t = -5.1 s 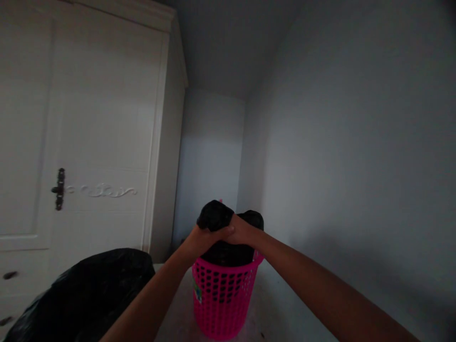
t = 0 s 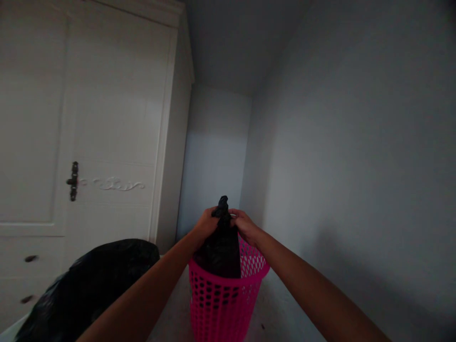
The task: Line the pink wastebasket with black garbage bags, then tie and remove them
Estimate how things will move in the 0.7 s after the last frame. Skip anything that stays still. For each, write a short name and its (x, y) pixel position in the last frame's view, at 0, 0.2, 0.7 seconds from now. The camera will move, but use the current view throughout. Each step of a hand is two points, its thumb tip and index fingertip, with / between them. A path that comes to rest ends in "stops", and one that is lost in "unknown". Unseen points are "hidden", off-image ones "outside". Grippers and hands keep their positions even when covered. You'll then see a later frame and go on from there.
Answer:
right hand: (231, 227)/(223, 214) (229, 226)/(221, 216) (221, 228)/(217, 221)

